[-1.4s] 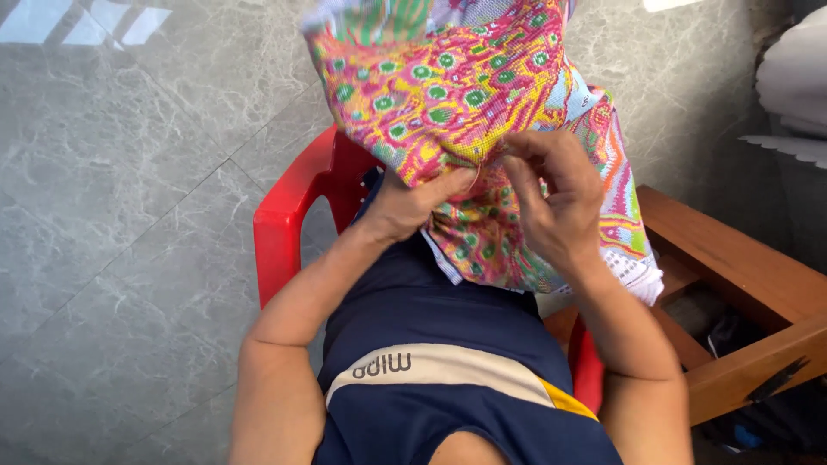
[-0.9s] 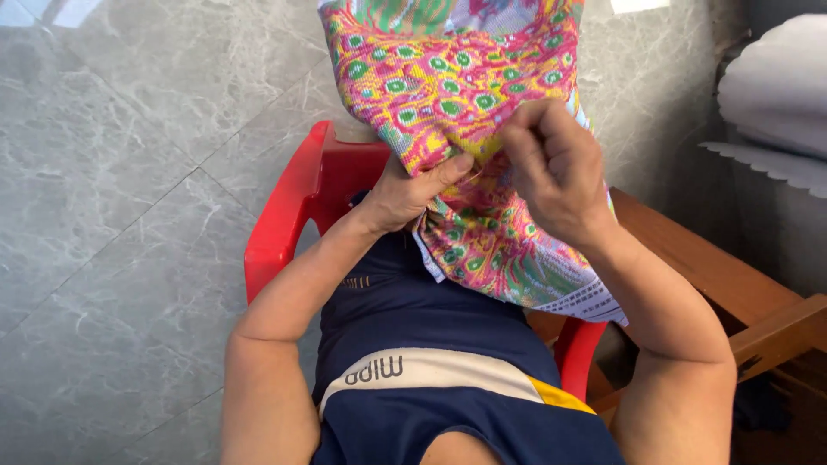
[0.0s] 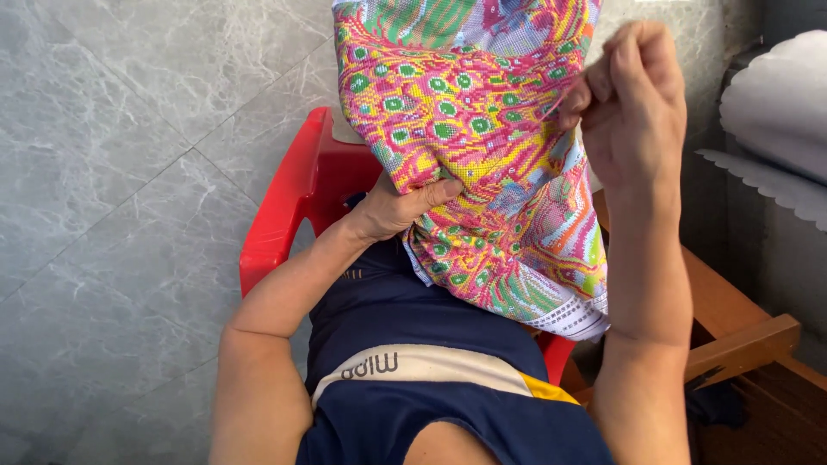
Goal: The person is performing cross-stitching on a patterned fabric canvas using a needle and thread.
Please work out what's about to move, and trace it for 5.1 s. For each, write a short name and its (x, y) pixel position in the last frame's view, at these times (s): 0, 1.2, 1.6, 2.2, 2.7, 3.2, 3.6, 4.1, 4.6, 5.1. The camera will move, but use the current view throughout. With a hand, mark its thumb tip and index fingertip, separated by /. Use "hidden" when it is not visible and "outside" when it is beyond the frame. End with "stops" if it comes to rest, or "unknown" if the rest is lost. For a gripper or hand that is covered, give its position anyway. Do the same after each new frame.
colorful patterned cross-stitch fabric: (476, 149) (480, 134) (473, 140) (470, 146) (468, 150) (468, 160) (468, 161) (473, 163) (464, 165) (464, 162)
sewing needle with pink thread: (607, 49) (489, 171) (485, 179) (492, 188) (491, 193) (500, 198) (486, 207) (485, 205) stops
left hand: (456, 184)/(464, 142) (476, 174)/(476, 135) (476, 185)/(473, 144) (476, 190)/(486, 155) (471, 189)/(487, 160) (470, 201)/(481, 178) (478, 206)/(482, 180) (468, 204)/(466, 168) stops
right hand: (621, 46)/(614, 58) (517, 168)/(492, 173) (510, 170)/(493, 177) (507, 181)/(499, 187) (503, 189)/(499, 196) (524, 196)/(508, 197) (503, 206)/(491, 205) (443, 345)/(432, 332) (517, 237)/(496, 232) (507, 198)/(490, 197)

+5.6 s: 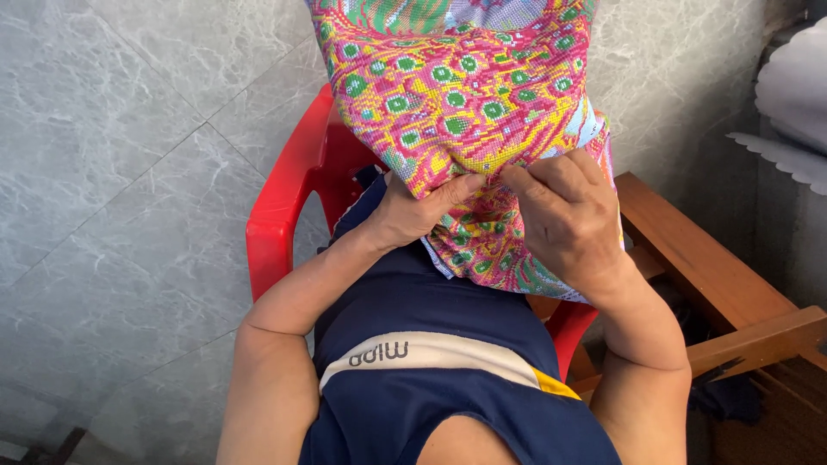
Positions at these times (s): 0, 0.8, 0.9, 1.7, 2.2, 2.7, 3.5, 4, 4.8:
sewing needle with pink thread: (495, 176) (497, 171) (495, 172) (498, 171) (497, 168) (484, 181) (436, 258) (515, 170) (492, 168)
left hand: (477, 178)/(475, 142) (477, 173)/(482, 137) (476, 172)/(483, 138) (478, 177)/(479, 138) (478, 175)/(480, 134) (495, 187)/(492, 147) (480, 175)/(477, 135) (473, 173)/(459, 127) (471, 173)/(464, 134)
right hand: (525, 169)/(504, 173) (513, 165)/(506, 170) (513, 166)/(504, 170) (526, 165)/(506, 175) (527, 163)/(506, 170) (507, 174)/(498, 170) (470, 309)/(423, 296) (551, 156)/(527, 163) (522, 167)/(496, 168)

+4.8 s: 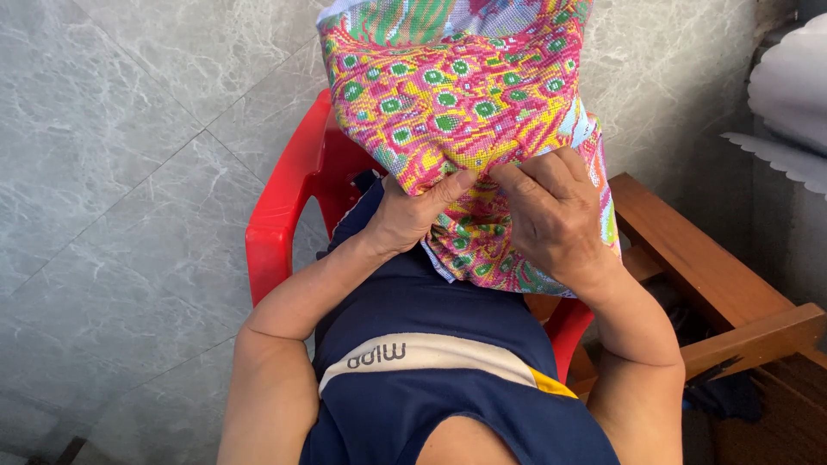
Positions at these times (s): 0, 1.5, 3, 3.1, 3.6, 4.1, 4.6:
sewing needle with pink thread: (487, 172) (491, 172) (461, 203) (462, 204) (437, 267) (486, 195) (482, 188)
left hand: (467, 177)/(460, 138) (468, 177)/(465, 135) (463, 206)/(457, 163) (461, 207)/(456, 164) (471, 197)/(469, 151) (464, 192)/(466, 152) (462, 194)/(470, 159)
right hand: (517, 170)/(492, 171) (505, 164)/(496, 169) (475, 228)/(468, 220) (478, 230)/(473, 221) (418, 320)/(416, 315) (509, 201)/(493, 199) (509, 183)/(496, 183)

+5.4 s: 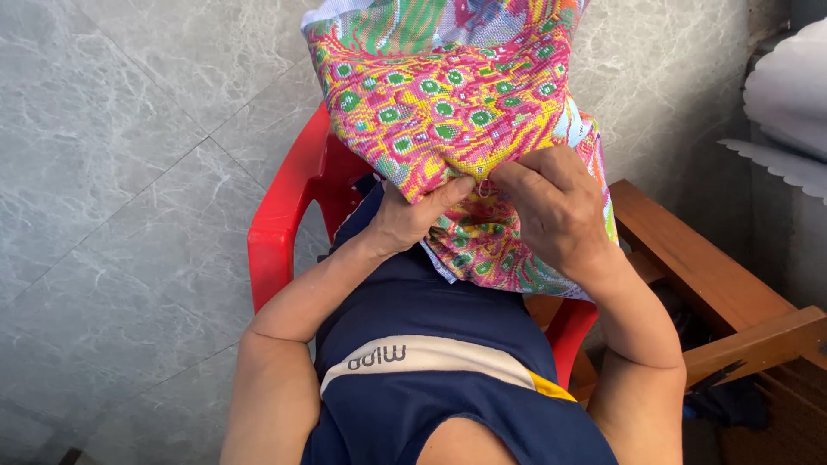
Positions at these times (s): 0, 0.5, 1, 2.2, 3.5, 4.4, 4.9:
colorful patterned cross-stitch fabric: (465, 139) (467, 139) (469, 141) (479, 141) (470, 143) (470, 144) (476, 166)
left hand: (461, 185)/(461, 149) (466, 180)/(467, 144) (494, 206)/(496, 163) (467, 188)/(464, 147) (465, 195)/(469, 160) (483, 206)/(485, 166) (463, 226)/(463, 187)
right hand: (507, 169)/(496, 175) (502, 170)/(492, 173) (503, 184)/(492, 176) (492, 262)/(469, 252) (516, 188)/(497, 188) (503, 188)/(494, 184) (442, 252)/(436, 257)

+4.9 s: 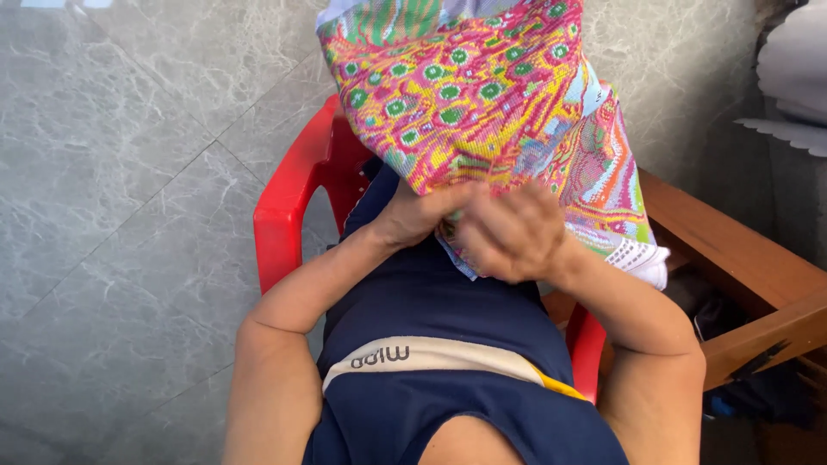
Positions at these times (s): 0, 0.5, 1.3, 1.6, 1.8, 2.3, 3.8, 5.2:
colorful patterned cross-stitch fabric: (494, 127) (492, 152) (501, 144) (494, 148) (496, 149) (498, 151) (510, 144) (506, 148)
sewing needle with pink thread: hidden (421, 272) (476, 216) (479, 200) (480, 200) stops
left hand: (483, 191)/(480, 151) (457, 206)/(453, 166) (465, 184)/(461, 149) (463, 192)/(463, 158) (462, 192)/(463, 159) (464, 193)/(466, 161) (471, 181)/(482, 169) (476, 193)/(466, 154)
right hand: (464, 207)/(458, 213) (430, 308)/(416, 301) (488, 229)/(477, 228) (486, 203)/(487, 198) (492, 203)/(488, 199) (495, 203)/(487, 199) (490, 195)/(493, 195) (500, 198)/(497, 200)

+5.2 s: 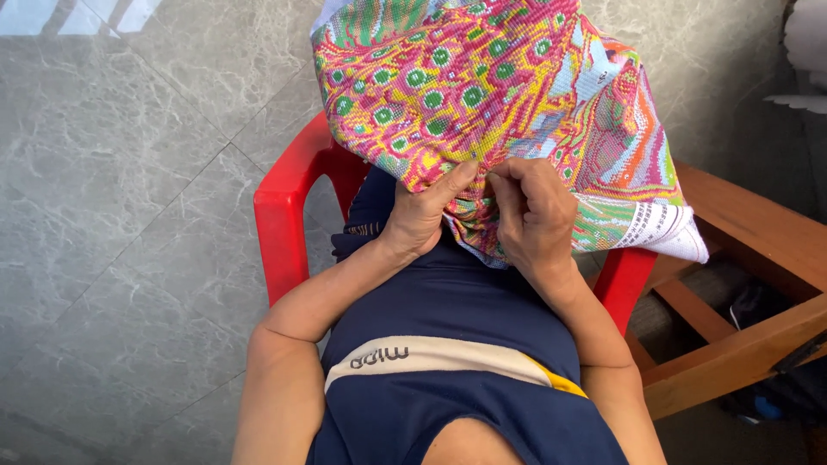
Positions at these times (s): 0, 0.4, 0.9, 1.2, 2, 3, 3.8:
colorful patterned cross-stitch fabric: (504, 119) (508, 121) (511, 121) (513, 122) (516, 120) (517, 117) (502, 59)
sewing needle with pink thread: (485, 173) (509, 187) (503, 176) (504, 179) (499, 172) (492, 164) (489, 79)
left hand: (474, 167)/(462, 128) (480, 180)/(479, 150) (486, 178)/(477, 140) (487, 178)/(476, 139) (487, 173)/(483, 148) (483, 163)/(486, 152) (485, 92)/(488, 63)
right hand: (499, 172)/(495, 172) (527, 185)/(519, 183) (515, 183)/(508, 178) (515, 185)/(508, 179) (512, 177)/(504, 177) (505, 170)/(502, 171) (502, 78)/(523, 73)

